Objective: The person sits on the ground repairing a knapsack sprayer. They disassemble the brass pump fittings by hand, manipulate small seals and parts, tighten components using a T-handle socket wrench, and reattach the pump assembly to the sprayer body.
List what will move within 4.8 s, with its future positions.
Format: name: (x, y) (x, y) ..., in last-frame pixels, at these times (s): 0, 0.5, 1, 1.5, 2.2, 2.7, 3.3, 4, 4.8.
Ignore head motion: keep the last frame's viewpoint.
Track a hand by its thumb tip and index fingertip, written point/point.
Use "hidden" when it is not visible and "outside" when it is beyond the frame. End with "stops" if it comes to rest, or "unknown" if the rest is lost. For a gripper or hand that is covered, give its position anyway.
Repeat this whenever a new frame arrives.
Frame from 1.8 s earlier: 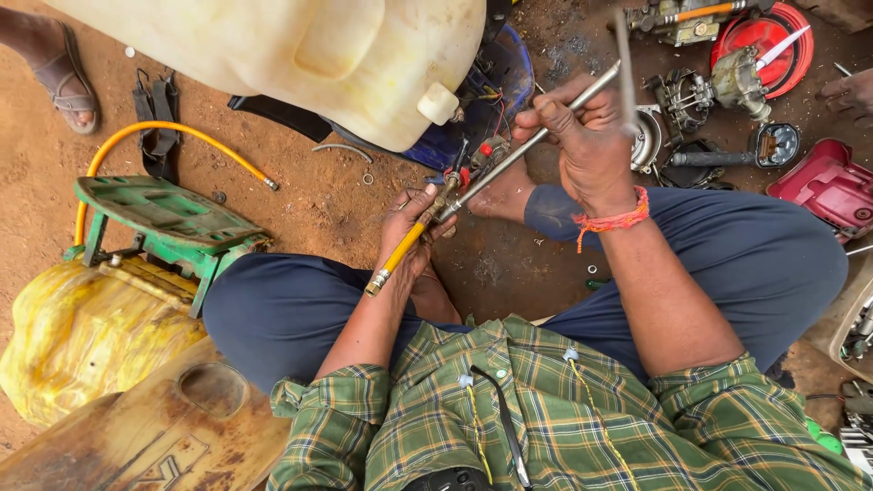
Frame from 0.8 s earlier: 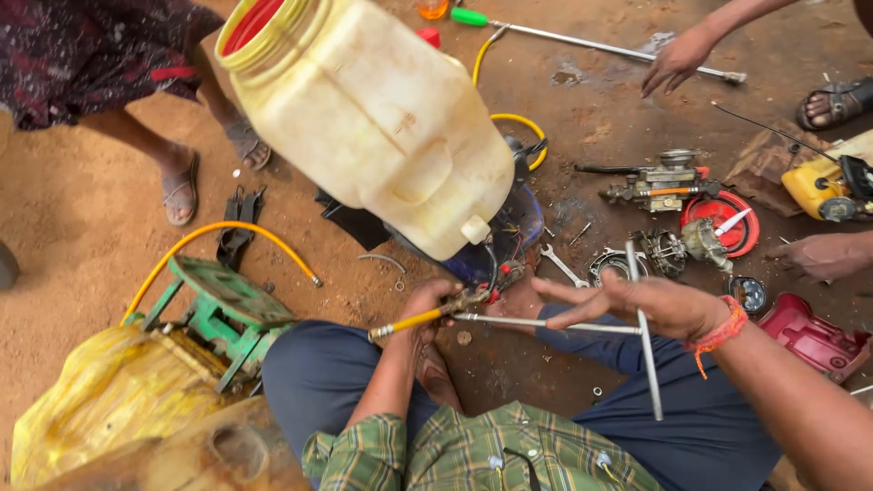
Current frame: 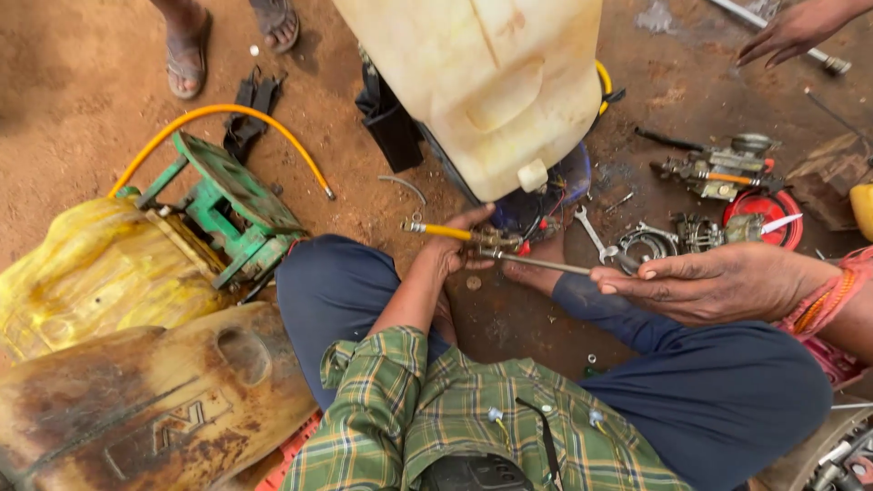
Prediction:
T-handle socket wrench: (580, 270) (596, 261) (579, 260) (586, 263) (599, 233) (593, 235) (570, 264) (559, 271) (601, 273)
brass pump assembly with yellow hose and red knob: (484, 241) (482, 233) (480, 225) (468, 218) (473, 212) (477, 208) (445, 221) (470, 217) (482, 218)
left hand: (488, 207)/(495, 230) (468, 205)/(484, 211) (444, 196)/(460, 198) (449, 198)/(470, 183) (452, 192)/(468, 187) (458, 190)/(476, 180) (414, 201)/(432, 207) (445, 188)/(460, 186) (456, 195)/(470, 199)
right hand: (654, 276)/(607, 271) (617, 274)/(636, 257) (636, 270)/(597, 246) (584, 285)/(625, 280) (617, 214)/(628, 233) (610, 226)/(617, 239) (636, 297)/(596, 266) (619, 313)/(592, 284) (690, 246)/(627, 268)

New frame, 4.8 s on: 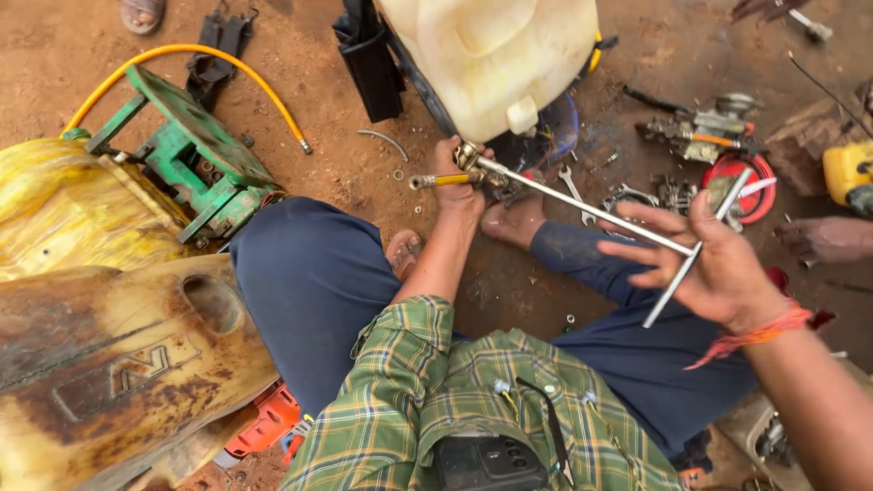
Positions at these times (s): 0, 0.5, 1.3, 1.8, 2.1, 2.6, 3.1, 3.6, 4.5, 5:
T-handle socket wrench: (607, 217) (616, 190) (600, 238) (586, 241) (584, 230) (737, 161) (641, 127) (666, 148) stops
brass pump assembly with yellow hose and red knob: (477, 169) (484, 177) (487, 187) (496, 167) (498, 155) (486, 159) (462, 175) (469, 201) (547, 193) (561, 175)
left hand: (449, 143)/(465, 149) (460, 150)/(474, 155) (459, 153)/(474, 157) (471, 144)/(488, 155) (476, 144)/(487, 161) (450, 130)/(476, 129) (445, 149)/(449, 160) (463, 163)/(474, 175) (537, 169)/(544, 184) (543, 147)/(545, 168)
right hand: (702, 185)/(634, 211) (683, 227)/(701, 145) (629, 247)/(629, 242) (634, 254)/(626, 283) (641, 257)/(633, 283) (742, 203)/(753, 203) (641, 150)/(648, 152) (683, 176)/(695, 157) (567, 170)/(582, 174) (580, 149)/(592, 157)

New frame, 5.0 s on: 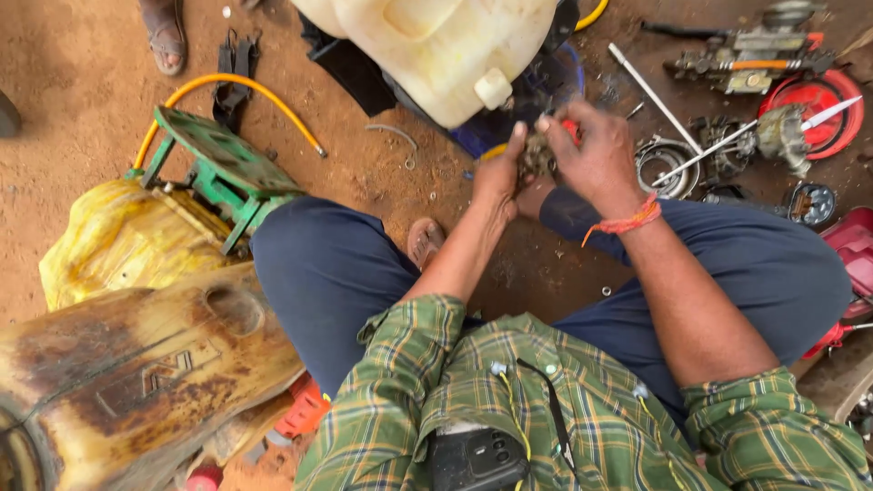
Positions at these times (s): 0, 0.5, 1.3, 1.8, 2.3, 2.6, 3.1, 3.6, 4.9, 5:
brass pump assembly with yellow hose and red knob: (537, 153) (547, 143) (550, 145) (542, 144) (551, 149) (527, 154) (522, 139) (514, 133) (503, 111) (502, 109)
knapsack sprayer with white tank and blue base: (450, 48) (450, 48) (450, 48) (450, 48) (450, 48) (450, 48) (450, 48) (450, 48) (410, 9) (405, 1)
left hand: (522, 127)/(529, 147) (533, 126)/(549, 141) (543, 144)/(561, 153) (531, 133)/(534, 144) (529, 131)/(517, 139) (505, 136)/(492, 142) (513, 134)/(505, 118) (519, 183)/(505, 150) (522, 159)/(515, 139) (517, 157)/(514, 139)
right hand: (542, 124)/(558, 130) (566, 141)/(573, 134) (552, 131)/(561, 125) (539, 147)/(557, 139) (554, 158)/(571, 133) (537, 170)/(547, 157) (534, 151)/(541, 138) (516, 142)/(523, 129) (500, 109)/(502, 105) (499, 107)/(500, 102)

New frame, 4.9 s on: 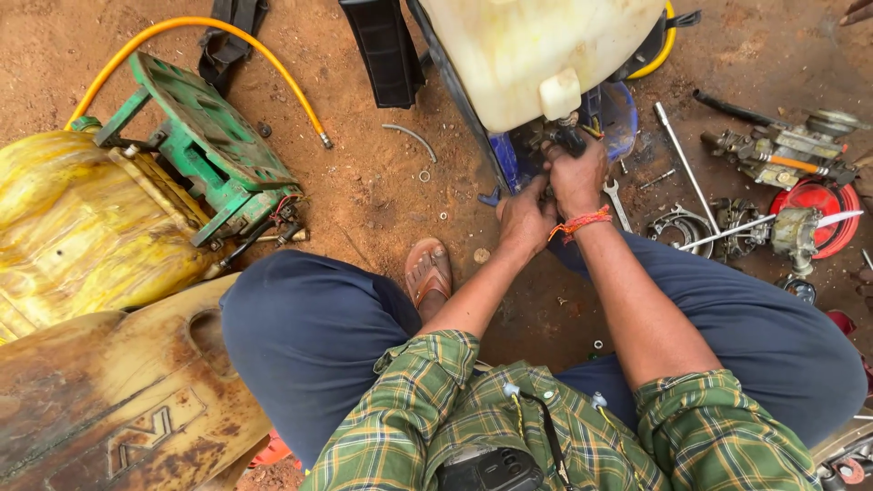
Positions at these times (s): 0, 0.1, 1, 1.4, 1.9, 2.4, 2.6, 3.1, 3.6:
brass pump assembly with yellow hose and red knob: (550, 147) (549, 144) (537, 120) (527, 119) (526, 111) (523, 106) (523, 110) (506, 106) (497, 104)
knapsack sprayer with white tank and blue base: (539, 57) (536, 44) (534, 63) (540, 56) (593, 14) outside outside outside outside
left hand: (553, 200)/(549, 175) (547, 197)/(548, 175) (548, 193)/(541, 171) (546, 190)/(538, 171) (542, 160)/(535, 148) (534, 145)/(509, 127) (528, 145)/(497, 111) (502, 141)/(498, 159) (500, 107)/(423, 88)
right hand: (548, 145)/(549, 140) (548, 143)/(549, 136) (531, 114)/(535, 110) (520, 119)/(525, 122) (523, 130)/(535, 106) (523, 120)/(533, 104) (523, 124)/(526, 106) (505, 119)/(522, 110) (566, 103)/(580, 94)

